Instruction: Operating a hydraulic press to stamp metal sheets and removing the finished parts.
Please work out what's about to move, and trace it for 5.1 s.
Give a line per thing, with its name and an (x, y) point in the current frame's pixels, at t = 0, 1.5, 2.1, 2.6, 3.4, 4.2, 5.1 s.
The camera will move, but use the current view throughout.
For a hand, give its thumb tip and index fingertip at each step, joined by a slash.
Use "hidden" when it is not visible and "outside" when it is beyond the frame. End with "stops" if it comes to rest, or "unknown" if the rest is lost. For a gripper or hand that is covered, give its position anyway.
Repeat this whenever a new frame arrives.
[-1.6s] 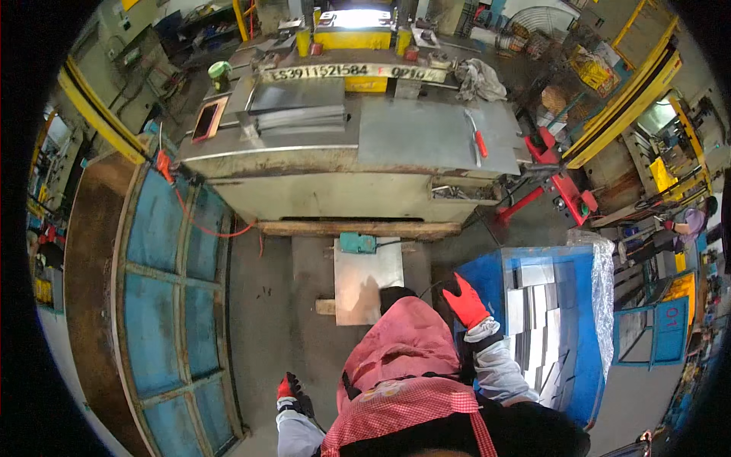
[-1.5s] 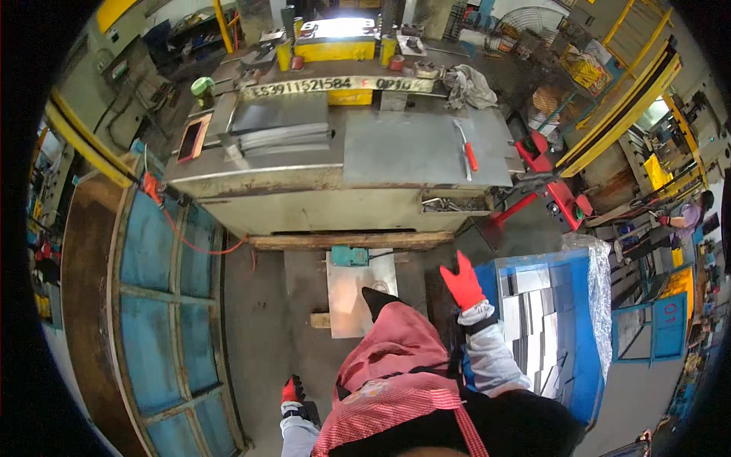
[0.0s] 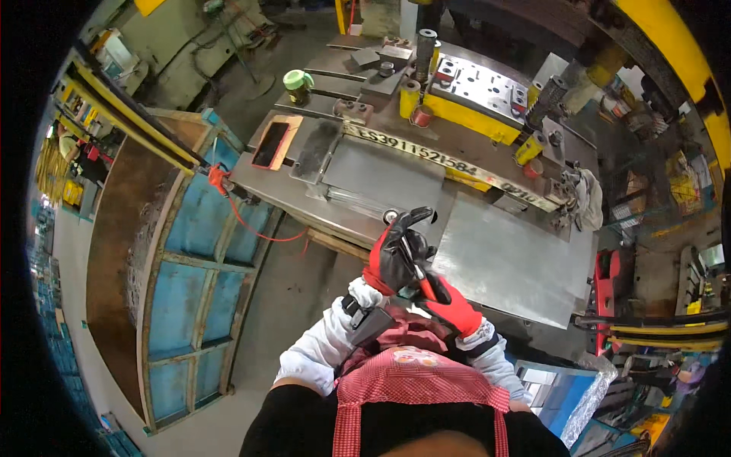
red-handled magnetic pickup tool: (416, 263) (508, 253) (510, 196) (509, 196) (556, 275) stops
rectangular metal sheet: (383, 178) (431, 160) (470, 113) (475, 112) (471, 107) stops
left hand: (399, 219)/(424, 212) (415, 192)/(430, 178) (437, 113)/(447, 115) (458, 140)/(467, 142) (451, 131)/(461, 133) stops
right hand: (425, 303)/(426, 268) (504, 299)/(497, 268) (498, 241)/(496, 216) (502, 233)/(500, 222) (543, 280)/(543, 278) stops

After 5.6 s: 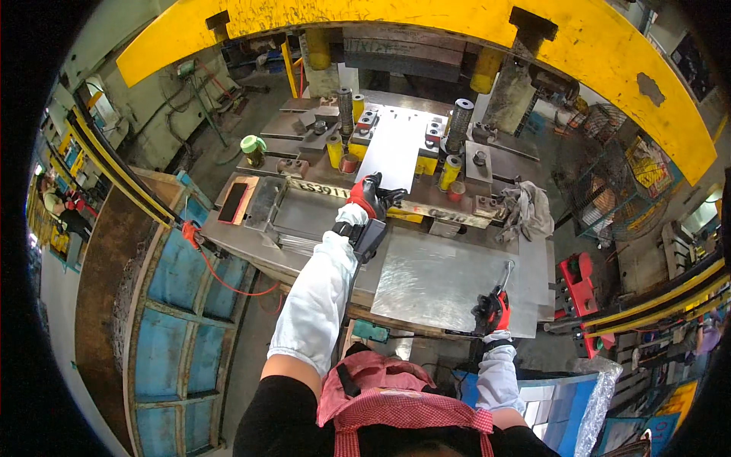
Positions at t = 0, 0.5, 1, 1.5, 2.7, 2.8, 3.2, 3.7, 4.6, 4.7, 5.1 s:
red-handled magnetic pickup tool: (501, 288) (501, 288) (502, 287) (502, 266) (458, 277) (459, 278) (483, 290) (497, 298) stops
rectangular metal sheet: (392, 150) (387, 164) (393, 150) (395, 149) (393, 157) (398, 155) (399, 145) (399, 140) stops
left hand: (376, 176)/(383, 168) (376, 175)/(387, 172) (381, 175)/(388, 173) (379, 175)/(388, 168) (378, 178)/(389, 177) (379, 177)/(391, 173) (384, 161)/(399, 166) (380, 157)/(394, 160) (328, 284)/(327, 263) stops
right hand: (494, 296)/(495, 296) (495, 295)/(495, 295) (494, 295)/(495, 294) (487, 293)/(495, 274) (460, 300)/(459, 288) (459, 293)/(456, 286) (473, 303)/(471, 304) (485, 307)/(482, 303) (492, 304)/(490, 297) stops

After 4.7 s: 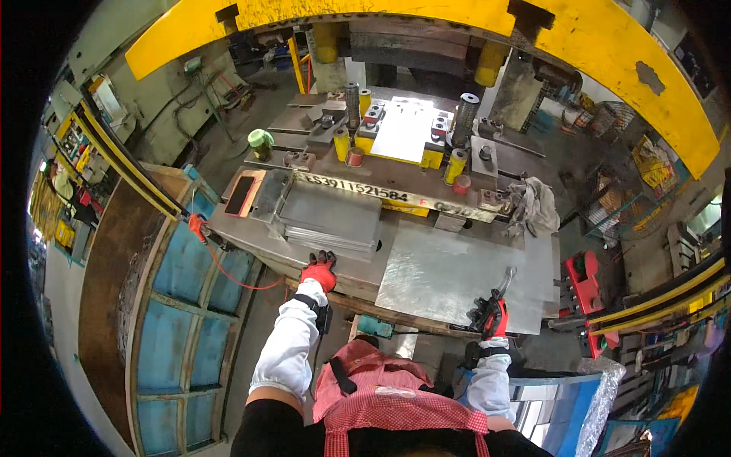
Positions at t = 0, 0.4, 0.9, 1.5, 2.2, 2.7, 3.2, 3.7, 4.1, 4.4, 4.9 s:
red-handled magnetic pickup tool: (503, 294) (503, 294) (504, 294) (507, 297) (421, 140) (472, 265) (456, 251) (406, 260) (429, 154) (423, 146) (491, 274)
rectangular metal sheet: (403, 130) (403, 130) (403, 130) (403, 130) (403, 130) (400, 136) (322, 216) (378, 245) (409, 154) (403, 148) (404, 148)
small stamped metal part: hidden hidden hidden hidden (398, 115) (451, 230) (447, 243) stops
left hand: (333, 276)/(333, 257) (333, 276)/(334, 260) (332, 277)/(332, 259) (334, 279)/(333, 260) (396, 197)/(401, 197) (392, 151)/(401, 151) (301, 186)/(294, 181) (334, 192)/(357, 195) (380, 188)/(402, 189) (384, 173)/(403, 174) (380, 173)/(396, 175)
right hand: (497, 300)/(494, 293) (499, 300)/(495, 293) (496, 300)/(495, 293) (495, 305)/(498, 300) (431, 142)/(430, 144) (470, 295)/(474, 274) (452, 285)/(462, 254) (424, 294)/(421, 259) (433, 172)/(429, 166) (424, 158)/(424, 158) (478, 287)/(489, 276)

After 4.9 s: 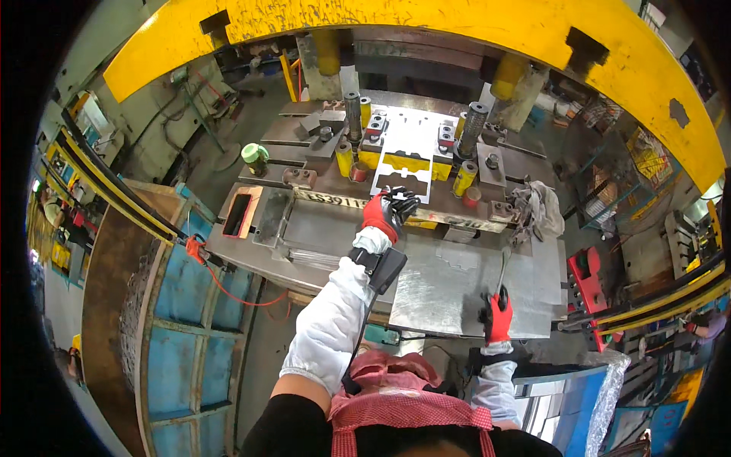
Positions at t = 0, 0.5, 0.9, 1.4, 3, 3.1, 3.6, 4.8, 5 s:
red-handled magnetic pickup tool: (500, 282) (501, 298) (499, 297) (500, 299) (428, 170) (467, 207) (491, 292) (402, 236) (396, 236)
rectangular metal sheet: (405, 158) (402, 155) (397, 155) (391, 178) (391, 178) (379, 202) (251, 306) hidden hidden
small stamped metal part: hidden hidden hidden hidden (402, 136) (437, 163) hidden hidden (455, 255)
left hand: (383, 188)/(400, 188) (380, 186)/(396, 187) (378, 186)/(392, 185) (397, 203)/(402, 193) (380, 229)/(391, 224) (354, 254)/(364, 239) (240, 369)/(233, 357) (339, 258)/(362, 252) (362, 251)/(382, 258)
right hand: (488, 297)/(498, 284) (492, 310)/(494, 305) (490, 309)/(492, 303) (492, 309)/(493, 306) (442, 190)/(437, 187) (470, 236)/(468, 220) (491, 292)/(488, 285) (413, 265)/(410, 248) (404, 257)/(408, 251)

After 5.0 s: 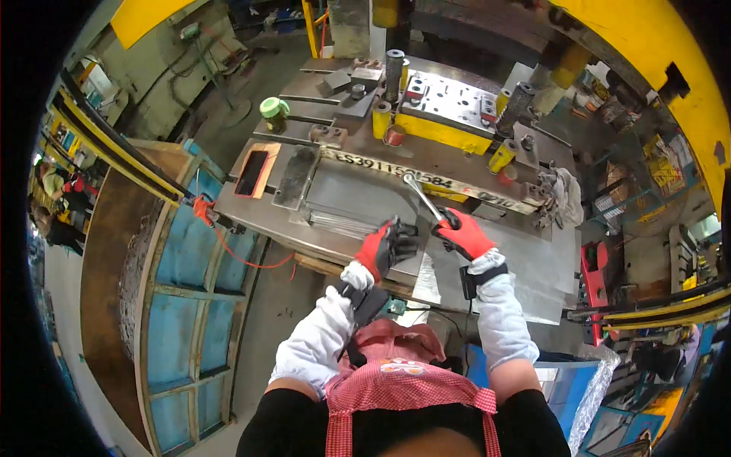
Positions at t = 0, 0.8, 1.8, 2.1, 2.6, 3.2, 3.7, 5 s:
red-handled magnetic pickup tool: (432, 207) (435, 218) (441, 250) (485, 255) (474, 206) (504, 249) (532, 291) (524, 298)
rectangular metal sheet: (363, 197) (363, 197) (369, 205) (460, 155) (458, 124) (447, 129) (446, 126) (442, 125)
left hand: (394, 219)/(413, 229) (382, 239)/(396, 244) (385, 254)/(383, 235) (420, 179)/(429, 173) (427, 148)/(442, 149) (429, 151)/(439, 154) (423, 150)/(431, 146) (417, 145)/(425, 148)
right hand: (439, 231)/(442, 224) (440, 235)/(437, 237) (449, 277)/(449, 274) (479, 290)/(474, 265) (478, 234)/(473, 231) (495, 283)/(499, 259) (520, 311)/(530, 298) (511, 318)/(518, 312)

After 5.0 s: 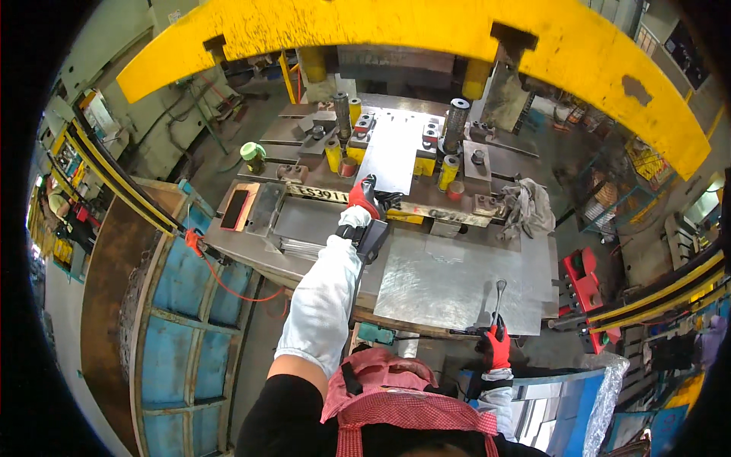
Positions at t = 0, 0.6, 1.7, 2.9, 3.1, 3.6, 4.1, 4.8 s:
red-handled magnetic pickup tool: (497, 311) (490, 313) (421, 150) (477, 300) (483, 307) (504, 299) stops
rectangular metal sheet: (391, 153) (385, 178) (398, 154) (402, 141) stops
small stamped metal part: hidden hidden (405, 125) (444, 249) stops
left hand: (369, 174)/(378, 176) (369, 186)/(373, 182) (384, 177)/(398, 179) (386, 162)/(397, 162) (385, 160)/(398, 161) (333, 278)/(327, 261) (324, 285)/(324, 269) (325, 286)/(323, 270)
right hand: (485, 332)/(493, 325) (479, 335)/(487, 320) (424, 151)/(418, 148) (467, 322)/(468, 322) (474, 325)/(479, 314) (493, 312)/(493, 314) stops

